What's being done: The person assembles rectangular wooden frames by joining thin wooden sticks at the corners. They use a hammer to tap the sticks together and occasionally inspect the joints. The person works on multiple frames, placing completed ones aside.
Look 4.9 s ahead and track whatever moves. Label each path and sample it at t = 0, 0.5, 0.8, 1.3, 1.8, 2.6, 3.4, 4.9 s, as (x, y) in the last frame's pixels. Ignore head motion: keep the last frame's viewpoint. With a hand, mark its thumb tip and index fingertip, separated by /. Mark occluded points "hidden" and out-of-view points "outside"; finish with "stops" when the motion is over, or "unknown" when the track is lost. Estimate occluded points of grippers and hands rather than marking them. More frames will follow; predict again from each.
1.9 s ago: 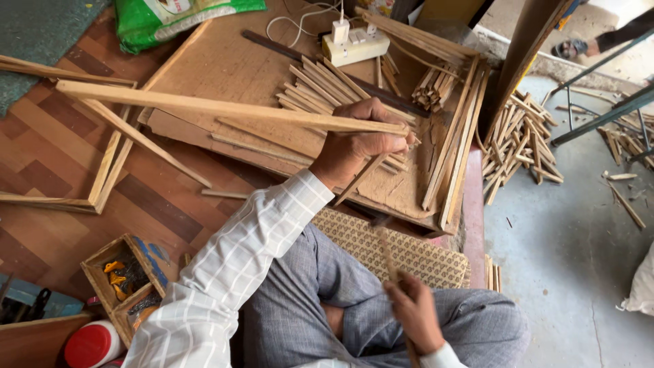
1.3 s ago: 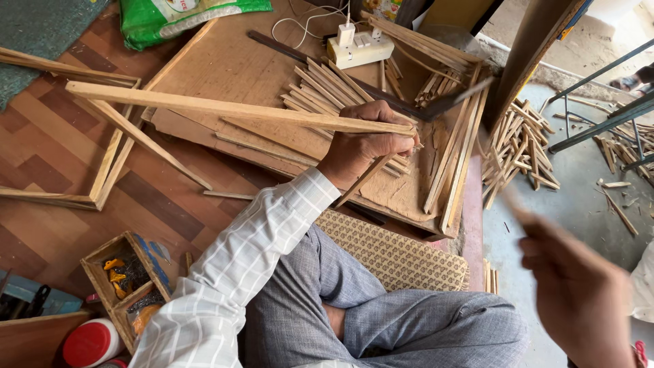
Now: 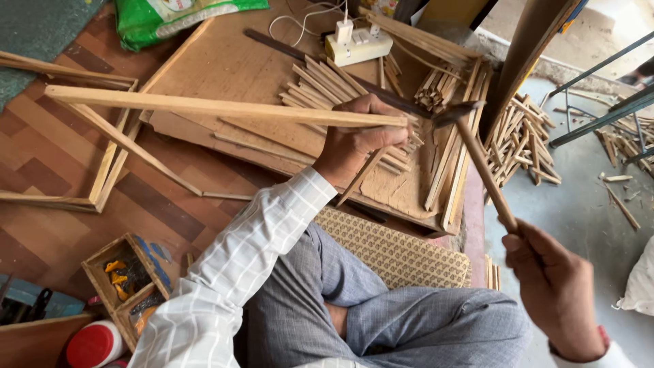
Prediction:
small hammer with wooden handle: (482, 169) (373, 290) (375, 287) (380, 311) (380, 311) (380, 311) (380, 311) (521, 140)
rectangular wooden frame: (227, 107) (211, 92) (176, 36) (285, 129) (349, 183) (255, 97) (236, 88) (238, 86)
left hand: (399, 131)/(397, 125) (376, 138)/(379, 129) (363, 92)/(366, 74) unknown
right hand: (506, 248)/(505, 226) (378, 314)/(381, 302) (382, 288)/(384, 278) (360, 245)/(376, 218) (491, 240)/(480, 226) (390, 145)/(391, 135) (373, 156)/(372, 155) (540, 230)/(541, 204)

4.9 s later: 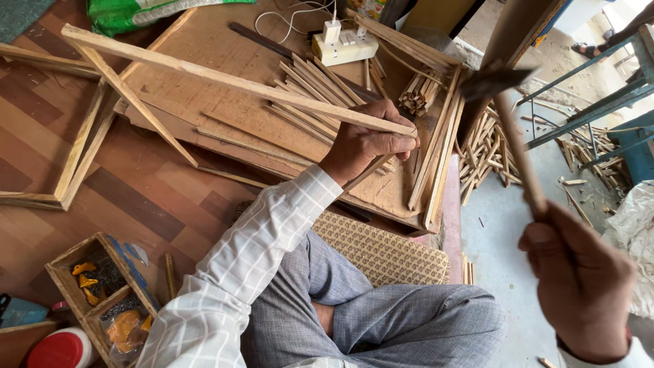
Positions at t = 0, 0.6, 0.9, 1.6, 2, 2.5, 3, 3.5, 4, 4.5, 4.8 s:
small hammer with wooden handle: (518, 148) (590, 142) (584, 145) (462, 172) (457, 216) (369, 267) (359, 260) (374, 272) stops
rectangular wooden frame: (240, 84) (241, 84) (239, 83) (237, 86) (234, 76) (289, 59) (111, 114) (75, 93) (89, 124) stops
L-shaped wooden frame half: (435, 138) (435, 138) (435, 138) (435, 138) (435, 138) (435, 138) (435, 138) (435, 138) (466, 65) (537, 59) (626, 68)
L-shaped wooden frame half: hidden hidden hidden hidden hidden hidden hidden hidden (450, 127) (465, 106) (450, 130)
left hand: (408, 142)/(402, 136) (406, 144)/(400, 138) (407, 144)/(401, 138) (406, 144)/(400, 137) (402, 139)/(397, 115) (439, 104)/(433, 101) (205, 138)/(182, 129) (84, 148)/(52, 156) (139, 164)/(129, 161) (354, 216)/(353, 205) (389, 223)/(393, 212)
right hand: (530, 231)/(530, 207) (538, 223)/(541, 196) (528, 227)/(526, 204) (493, 231)/(496, 209) (453, 258)/(440, 250) (368, 295)/(364, 291) (373, 276)/(378, 273) (407, 255)/(411, 250) (411, 180)/(435, 178) (421, 163)/(437, 156) (404, 178)/(421, 171)

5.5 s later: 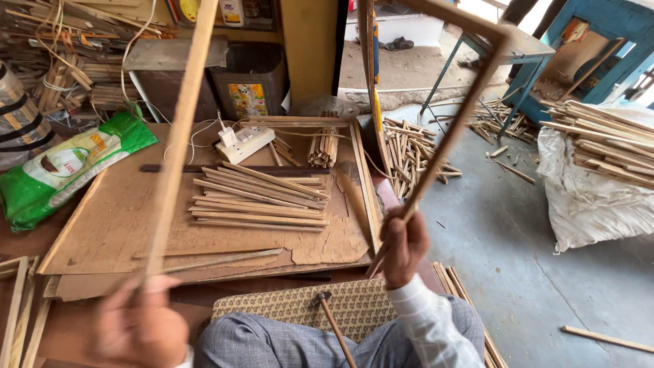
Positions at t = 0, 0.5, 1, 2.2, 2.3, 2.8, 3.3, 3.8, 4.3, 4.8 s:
L-shaped wooden frame half: (455, 128) (512, 206) (366, 117) (377, 131) (380, 125) (247, 230) (102, 168) (142, 198) (143, 207) (138, 234)
L-shaped wooden frame half: (182, 128) (133, 180) (150, 294) (238, 332) (238, 361) outside (71, 298) (29, 300) (32, 297) (62, 288)
left hand: (148, 283)/(137, 273) (24, 163)/(6, 140) (54, 120)/(79, 96) (212, 99)/(222, 89) (211, 100)/(217, 71) (131, 93)/(199, 115) (244, 123)/(261, 107) (307, 196)/(308, 179) (309, 210)/(310, 204) (291, 223)/(292, 216)
right hand: (399, 220)/(390, 218) (456, 252)/(433, 257) (437, 257)/(418, 266) (178, 78)/(210, 94) (184, 61)/(208, 79) (143, 46)/(128, 77) (283, 173)/(279, 106) (289, 237)/(288, 227) (289, 244)/(287, 234) (286, 251)/(285, 247)

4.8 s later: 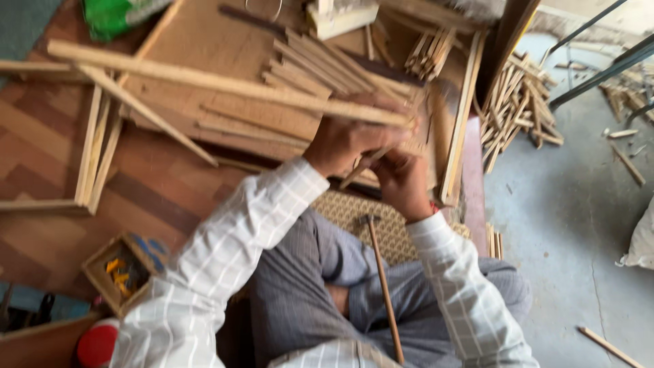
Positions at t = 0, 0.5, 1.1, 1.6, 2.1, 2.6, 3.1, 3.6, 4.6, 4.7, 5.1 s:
small hammer with wooden handle: (383, 286) (383, 286) (381, 259) (489, 173) (513, 149) (593, 130) (535, 135) (391, 244) (381, 271) stops
L-shaped wooden frame half: (230, 86) (230, 86) (244, 85) (224, 74) (227, 71) (223, 71) (222, 72) (236, 75) (437, 28) (427, 15) outside
L-shaped wooden frame half: (153, 118) (158, 119) (167, 122) (155, 110) (145, 112) (137, 115) (134, 116) (155, 123) (274, 139) (279, 152) (212, 118)
left hand: (405, 136)/(410, 128) (400, 131)/(404, 123) (406, 128)/(399, 124) (406, 124)/(406, 117) (408, 122)/(405, 114) (408, 120)/(403, 112) (409, 120)/(402, 113) (399, 113)/(412, 120) unknown
right hand: (366, 161)/(366, 156) (361, 159)/(363, 155) (376, 283)/(382, 263) (495, 243)/(495, 219) (535, 231)/(540, 200) (557, 222)/(568, 191) (542, 221)/(552, 194) (400, 279)/(394, 277) (366, 211)/(380, 188) (379, 213)/(378, 198) (497, 210)/(482, 199)

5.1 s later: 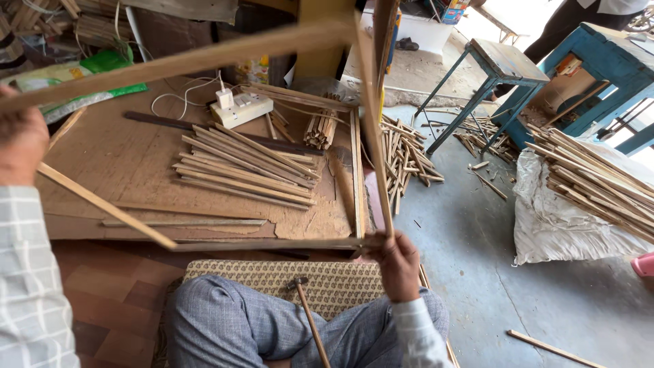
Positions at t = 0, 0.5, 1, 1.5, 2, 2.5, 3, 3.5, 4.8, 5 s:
small hammer with wooden handle: (311, 322) (311, 322) (311, 322) (311, 322) (311, 322) (324, 288) (328, 157) (318, 167) (297, 311) (310, 329)
L-shaped wooden frame half: (184, 63) (118, 152) (66, 162) (70, 168) (58, 168) (53, 176) (49, 184) (51, 186) (133, 155) (215, 131)
L-shaped wooden frame half: (110, 210) outside outside outside outside outside outside outside (61, 216) (12, 229)
left hand: outside (177, 206)/(207, 184) (251, 172)/(255, 161) (250, 180)/(252, 170) (249, 177)/(247, 172) (261, 174)/(258, 171) (265, 173)/(259, 171) (267, 175)/(262, 172) (270, 159)/(266, 175) (286, 198)/(274, 203)
right hand: (388, 240)/(376, 234) (309, 191)/(312, 177) (258, 195)/(259, 183) (254, 201)/(254, 190) (272, 221)/(274, 211) (327, 302)/(326, 291) (379, 215)/(377, 195) (382, 215)/(376, 196) (314, 340)/(317, 333) (325, 317)/(327, 305)

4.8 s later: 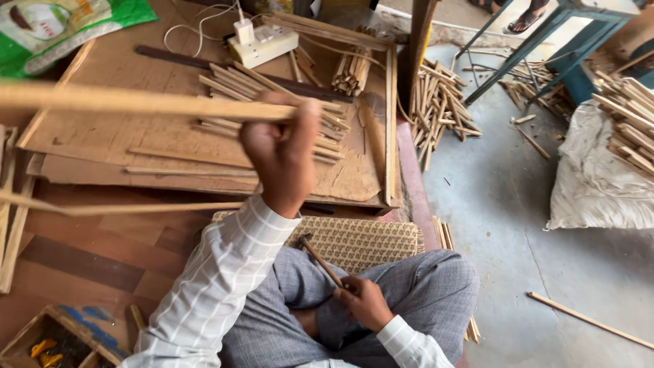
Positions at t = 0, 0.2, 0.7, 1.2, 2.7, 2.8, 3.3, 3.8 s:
small hammer with wooden handle: (327, 268) (340, 287) (330, 281) stops
L-shaped wooden frame half: (153, 103) (246, 72) (15, 154) outside hidden hidden outside outside
L-shaped wooden frame half: (66, 210) (23, 200) outside outside hidden hidden outside outside
L-shaped wooden frame half: (391, 123) (391, 123) (391, 123) (387, 107) (504, 83) (555, 90) outside outside
L-shaped wooden frame half: hidden hidden hidden (389, 113) (263, 82) (237, 98) (125, 114) (143, 189)
left hand: (310, 109)/(305, 129) (322, 154)/(309, 159) (68, 214)/(52, 196) outside/(1, 274) (192, 185)/(191, 182) (130, 183)/(130, 184) outside outside
right hand: (339, 291)/(341, 284) (350, 270)/(352, 259) (387, 211)/(391, 209) (379, 165)/(401, 155) (452, 153)/(452, 144) (471, 155)/(465, 147) (435, 220)/(425, 232) (416, 217)/(407, 223)

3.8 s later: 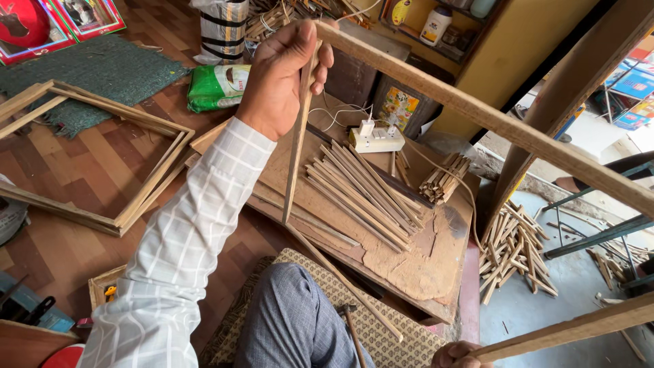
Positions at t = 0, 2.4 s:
L-shaped wooden frame half: (485, 118) (455, 239)
L-shaped wooden frame half: (288, 210) (258, 162)
left hand: (305, 30)/(326, 35) (539, 221)/(547, 205)
right hand: (467, 349)/(455, 350) (427, 246)/(430, 239)

